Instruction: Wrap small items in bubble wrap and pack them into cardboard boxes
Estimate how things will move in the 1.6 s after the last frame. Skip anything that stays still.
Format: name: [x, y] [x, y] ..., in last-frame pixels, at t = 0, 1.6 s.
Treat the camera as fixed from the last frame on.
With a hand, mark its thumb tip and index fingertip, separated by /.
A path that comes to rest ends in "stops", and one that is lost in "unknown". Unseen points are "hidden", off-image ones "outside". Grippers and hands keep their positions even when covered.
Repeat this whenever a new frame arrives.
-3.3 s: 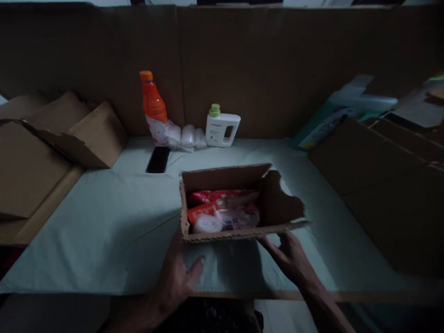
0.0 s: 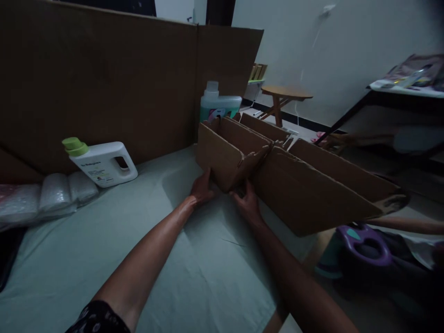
left hand: [219, 191]/[211, 166] outside/[5, 330]
right hand: [228, 190]/[242, 174] outside

